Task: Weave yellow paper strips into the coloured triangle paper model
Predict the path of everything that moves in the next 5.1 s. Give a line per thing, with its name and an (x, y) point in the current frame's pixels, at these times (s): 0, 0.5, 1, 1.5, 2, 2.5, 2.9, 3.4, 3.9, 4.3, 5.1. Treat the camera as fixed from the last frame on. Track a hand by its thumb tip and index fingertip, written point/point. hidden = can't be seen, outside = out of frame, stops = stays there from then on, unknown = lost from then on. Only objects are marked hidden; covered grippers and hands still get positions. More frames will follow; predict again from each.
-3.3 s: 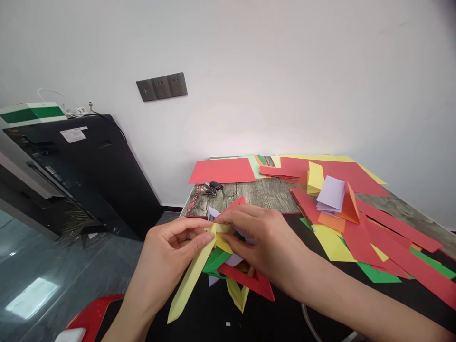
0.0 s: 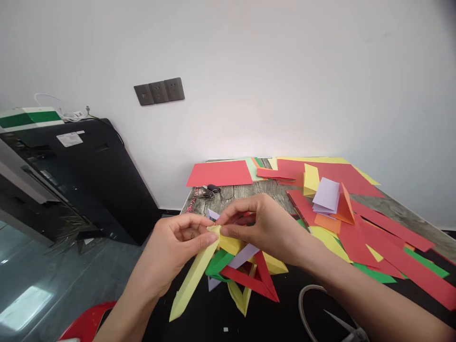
pale yellow folded paper strip: (194, 275) (193, 276) (193, 283) (192, 294) (198, 282) (200, 270) (206, 274) (205, 287) (210, 284) stops
multicoloured triangle paper model: (239, 258) (239, 261) (240, 264) (236, 274) (238, 272) (238, 259) (239, 262) (241, 266) stops
left hand: (225, 235)/(218, 228) (226, 236)/(216, 230) (226, 240)/(217, 235) (221, 262)/(219, 257) (219, 272)/(227, 268) (212, 264)/(220, 264) (215, 262)/(223, 263) (220, 260)/(226, 263) (229, 245)/(230, 249) (232, 242)/(233, 247) (237, 238)/(233, 239)
right hand: (220, 230)/(217, 233) (223, 229)/(219, 233) (225, 233)/(218, 239) (226, 252)/(218, 262) (236, 262)/(228, 270) (254, 302)/(236, 256) (259, 322)/(229, 256) (241, 300)/(235, 270) (248, 286)/(234, 267) (237, 251)/(237, 264) (233, 250)/(231, 256)

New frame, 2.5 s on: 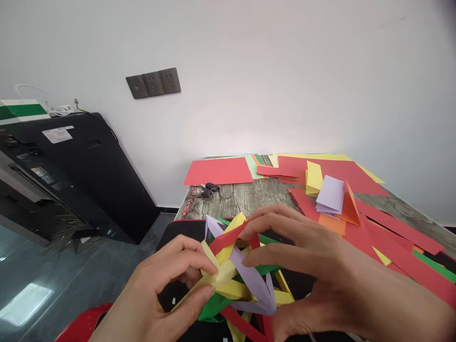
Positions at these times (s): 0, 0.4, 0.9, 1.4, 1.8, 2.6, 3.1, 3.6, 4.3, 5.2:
pale yellow folded paper strip: (197, 289) (203, 294) (203, 313) (208, 309) (212, 312) (211, 310) (210, 316) (206, 321) (199, 324) (218, 315)
multicoloured triangle paper model: (241, 276) (242, 277) (244, 283) (246, 279) (247, 280) (246, 281) stops
left hand: (210, 281)/(220, 281) (214, 278)/(223, 280) (220, 276)/(227, 281) (231, 259)/(231, 263) (234, 256)/(235, 261) (239, 251)/(235, 251) (246, 250)/(239, 251) (245, 248)/(238, 252) (238, 250)/(232, 253) (241, 256)/(234, 253)
right hand: (262, 333)/(239, 275) outside/(231, 271) (245, 324)/(237, 287) (253, 307)/(236, 283) (240, 266)/(239, 279) (234, 264)/(232, 270) (235, 264)/(228, 267) (235, 262)/(229, 268) (234, 264)/(235, 276) (231, 264)/(235, 276)

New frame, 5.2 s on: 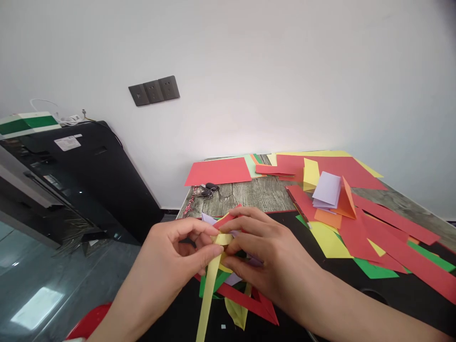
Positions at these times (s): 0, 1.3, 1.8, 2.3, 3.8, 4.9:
pale yellow folded paper strip: (208, 293) (209, 246) (210, 243) (215, 254) (216, 256) (217, 258)
multicoloured triangle paper model: (233, 267) (228, 259) (229, 260) (233, 263) stops
right hand: (222, 251)/(226, 261) (220, 243)/(209, 252) (223, 236)/(215, 246) (222, 235)/(216, 246) (228, 241)/(216, 249) (221, 239)/(214, 246)

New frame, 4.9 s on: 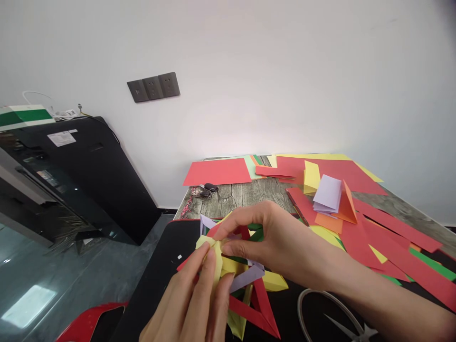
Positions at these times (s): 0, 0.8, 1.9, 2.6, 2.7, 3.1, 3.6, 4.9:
pale yellow folded paper strip: (217, 266) (217, 265) (217, 264) (218, 294) (220, 298) (226, 297) stops
left hand: (206, 303)/(213, 272) (210, 309)/(216, 270) (211, 287)/(222, 270) (214, 291)/(220, 254) (212, 285)/(221, 253) (219, 278)/(222, 255) (213, 275)/(220, 252) (212, 262)/(221, 249)
right hand: (222, 246)/(214, 254) (217, 247)/(213, 250) (222, 246)/(209, 248) (220, 243)/(210, 245) (221, 243)/(210, 245) (221, 245)/(211, 247) stops

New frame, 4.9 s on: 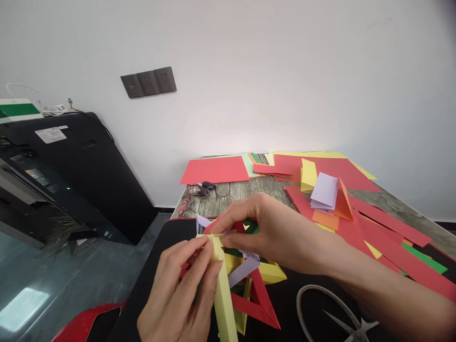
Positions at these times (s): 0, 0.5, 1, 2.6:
pale yellow folded paper strip: (223, 294) (224, 297) (230, 297) (217, 304)
multicoloured triangle paper model: (234, 268) (234, 268) (235, 267) (224, 253)
left hand: (211, 262)/(221, 249) (201, 264)/(219, 249) (212, 269)/(220, 250) unknown
right hand: (224, 240)/(210, 249) (220, 243)/(209, 249) (220, 241)/(210, 244) outside/(382, 341)

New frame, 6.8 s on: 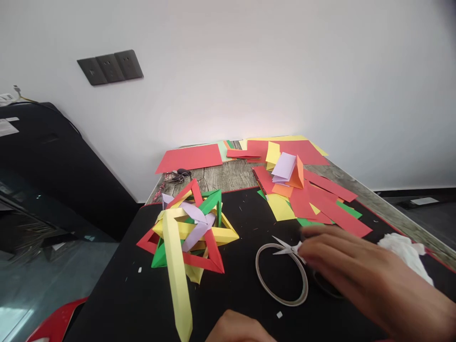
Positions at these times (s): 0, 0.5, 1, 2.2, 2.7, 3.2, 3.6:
pale yellow folded paper strip: (177, 274) (177, 274) hidden (173, 250) (168, 243) (161, 235) (164, 237)
multicoloured triangle paper model: (189, 231) (189, 231) hidden (179, 226) (176, 222) (169, 216) (172, 218)
black-handled scissors: (295, 251) (287, 238) stops

